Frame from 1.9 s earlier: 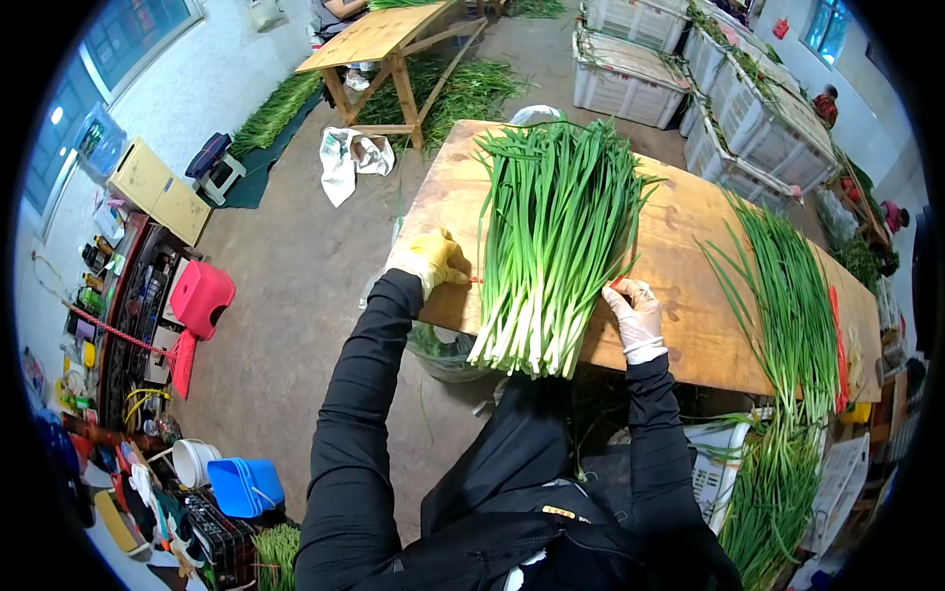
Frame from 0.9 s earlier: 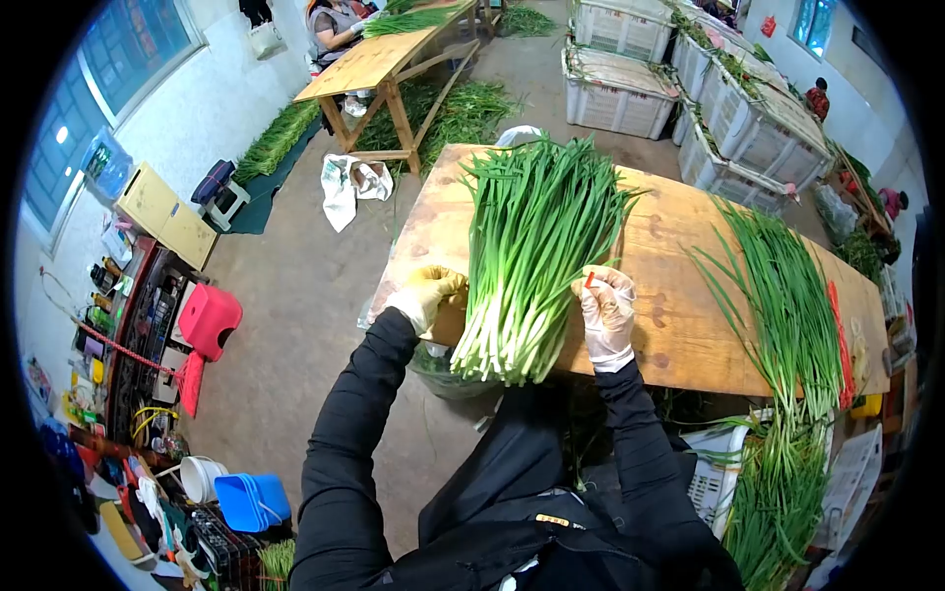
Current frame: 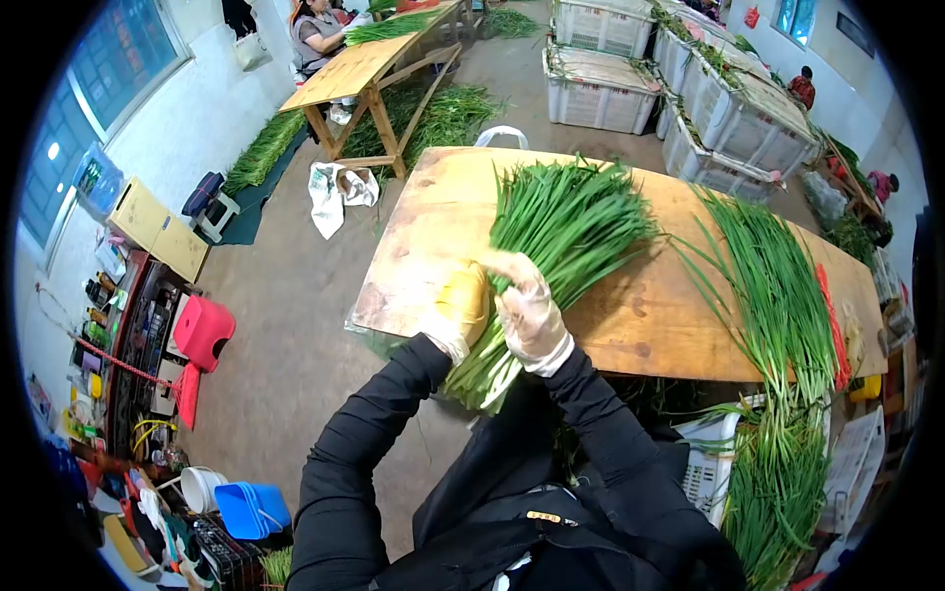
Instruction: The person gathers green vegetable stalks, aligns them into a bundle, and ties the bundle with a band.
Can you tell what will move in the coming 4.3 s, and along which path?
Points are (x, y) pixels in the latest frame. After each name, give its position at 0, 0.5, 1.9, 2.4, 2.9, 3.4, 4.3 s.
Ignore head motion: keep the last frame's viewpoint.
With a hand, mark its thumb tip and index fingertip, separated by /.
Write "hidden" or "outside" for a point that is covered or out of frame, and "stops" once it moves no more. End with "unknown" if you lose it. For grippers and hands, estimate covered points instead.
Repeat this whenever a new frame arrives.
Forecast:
bundle of green vegetable stalks: (540, 266) (532, 277) (523, 277) (525, 276) (522, 278) (533, 269) (547, 275)
red tie band: (507, 283) (475, 289) (474, 294) (477, 293) (497, 304) (521, 317) (516, 317)
left hand: (482, 287)/(485, 281) (458, 295)/(465, 287) (469, 303)/(474, 293) (468, 299)/(473, 293) (485, 286)/(487, 283) (479, 280)/(486, 277) (509, 360)/(492, 277)
right hand: (501, 297)/(503, 299) (483, 294)/(486, 286) (482, 297)/(484, 290) (479, 299)/(483, 290) (498, 296)/(514, 241) (504, 302)/(487, 268) (576, 244)/(563, 238)

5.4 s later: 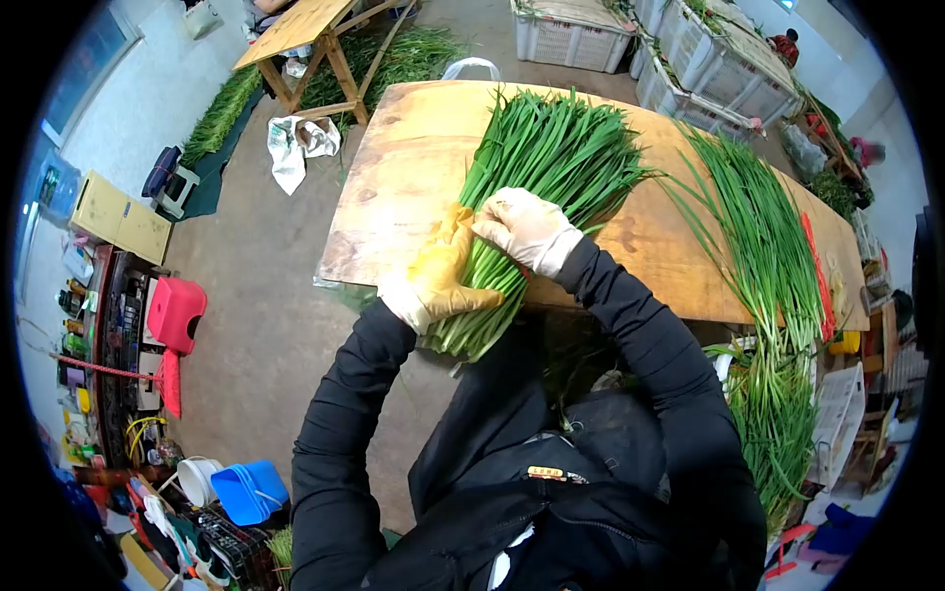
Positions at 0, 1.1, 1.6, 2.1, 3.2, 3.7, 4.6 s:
bundle of green vegetable stalks: (529, 207) (515, 193) (510, 192) (507, 193) (529, 195) (525, 187) (543, 192)
red tie band: (520, 269) hidden hidden (481, 249) (505, 245) hidden hidden
left hand: (496, 300)/(475, 212) (513, 262)/(462, 212) (514, 264)/(460, 213) (505, 280)/(450, 212) (476, 220)/(481, 213) (514, 299)/(465, 218) (492, 248)/(486, 214)
right hand: (478, 231)/(489, 225) (482, 232)/(487, 223) (477, 230)/(481, 219) (495, 253)/(493, 248) (538, 219)/(527, 202) (496, 220)/(492, 211) (490, 233)/(488, 225)

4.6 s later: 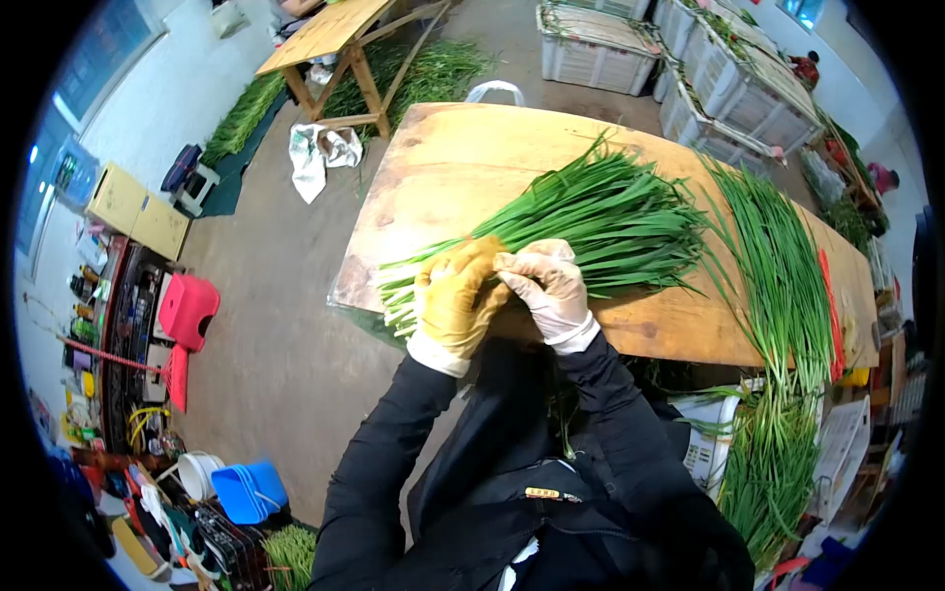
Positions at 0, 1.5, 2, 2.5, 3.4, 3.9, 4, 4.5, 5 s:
bundle of green vegetable stalks: (561, 236) (631, 56) (608, 70) (622, 73) (577, 218) (570, 226) (565, 219) (553, 221) (555, 217)
red tie band: hidden (614, 244) (589, 254) (578, 236) (528, 259) stops
left hand: (507, 290)/(503, 256) (590, 200)/(580, 156) (579, 274)/(573, 225) (591, 261)/(573, 203) (498, 282)/(471, 241) (527, 331)/(530, 304) (525, 329)/(527, 303) (518, 328)/(530, 292) (532, 317)/(523, 269)
right hand: (505, 276)/(503, 268) (682, 196)/(676, 143) (587, 286)/(590, 215) (623, 228)/(584, 214) (515, 442)/(518, 367) (545, 215)/(562, 228) (514, 234)/(550, 231) (565, 224)/(573, 239) (541, 271)/(553, 261)

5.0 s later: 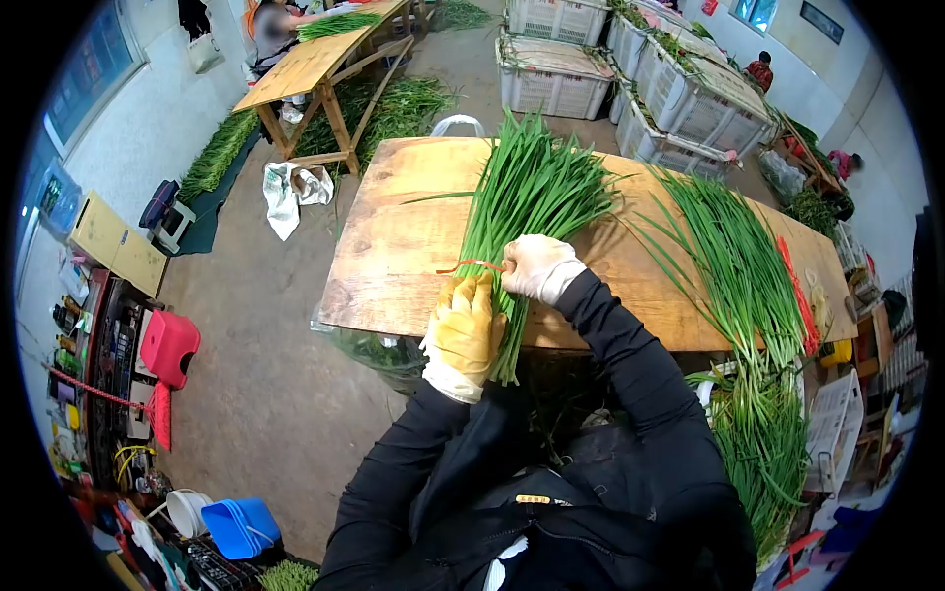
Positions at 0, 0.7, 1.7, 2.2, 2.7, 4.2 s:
bundle of green vegetable stalks: (514, 229) (510, 231) (524, 242) (530, 238) (525, 239) (588, 253)
left hand: (500, 317)/(489, 274) (510, 328)/(510, 280) (503, 328)/(471, 241) (510, 324)/(475, 250) (480, 348)/(488, 288) (499, 305)/(477, 207)
right hand: (505, 279)/(516, 270) (528, 223)/(542, 231) (681, 273)/(673, 284) (613, 304)/(622, 269) (609, 214)/(605, 220) (572, 289)/(560, 258)

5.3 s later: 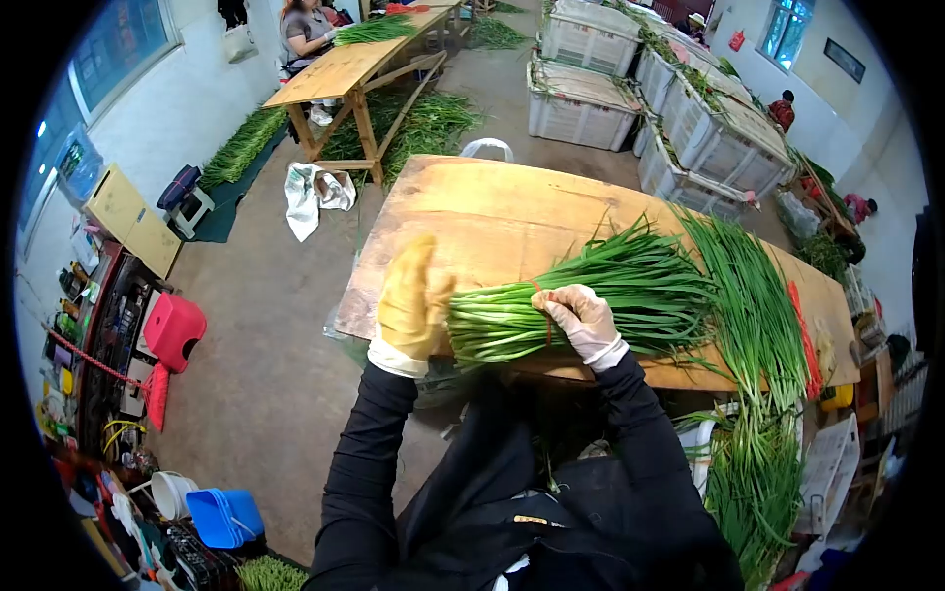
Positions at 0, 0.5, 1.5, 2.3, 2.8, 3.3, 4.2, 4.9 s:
bundle of green vegetable stalks: (591, 303) (605, 293) (615, 299) (601, 291) (661, 114) (637, 191) (579, 191) (564, 280)
red tie band: (546, 318) (565, 289) hidden (542, 332) hidden hidden (568, 280) (523, 319)
left hand: (447, 280)/(419, 238) (553, 326)/(549, 283) (543, 317)/(538, 267) (576, 297)/(551, 284) (639, 254)/(609, 170) (581, 327)/(569, 258) (560, 346)/(563, 326) (476, 338)/(487, 294)
right hand: (548, 306)/(545, 300) (567, 293)/(563, 290) (562, 300)/(560, 308) (610, 310)/(578, 305) (624, 246)/(639, 208) (569, 314)/(560, 290) (534, 370)/(569, 304) (502, 421)/(503, 389)

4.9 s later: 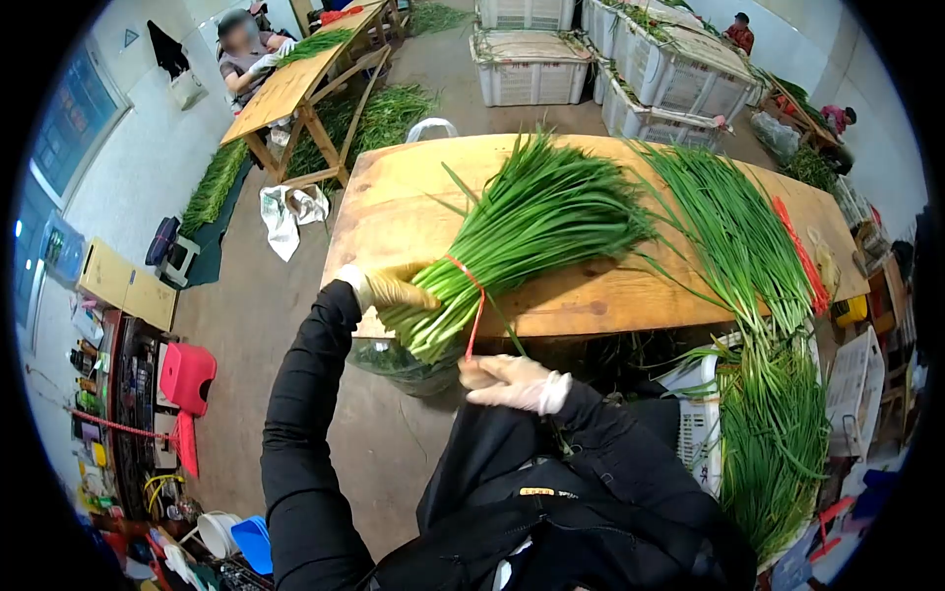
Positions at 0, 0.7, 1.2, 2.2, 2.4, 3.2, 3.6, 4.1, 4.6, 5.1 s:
bundle of green vegetable stalks: (514, 239) (520, 241) (520, 240) (504, 255) (506, 255) (521, 236) (509, 229) (511, 243) (532, 249) (549, 257)
red tie band: (475, 287) (487, 295) (487, 295) (487, 295) (481, 287) (461, 243) (463, 201) (463, 208) (462, 238) hidden
left hand: (434, 315)/(444, 270) (478, 331)/(453, 251) (479, 328)/(458, 255) (466, 364)/(426, 272) (446, 361)/(417, 285) (391, 254)/(397, 242) (468, 241)/(427, 190) (468, 234)/(469, 216) (462, 259)/(460, 259) (459, 290)/(450, 244)
right hand: (475, 391)/(475, 360) (574, 340)/(571, 297) (503, 204)/(517, 209) (519, 231)/(512, 186) (515, 336)/(493, 317) (436, 208)/(439, 206) (451, 192)/(458, 197) (441, 216)/(444, 214) (445, 243)/(441, 250) (436, 273)/(432, 278)

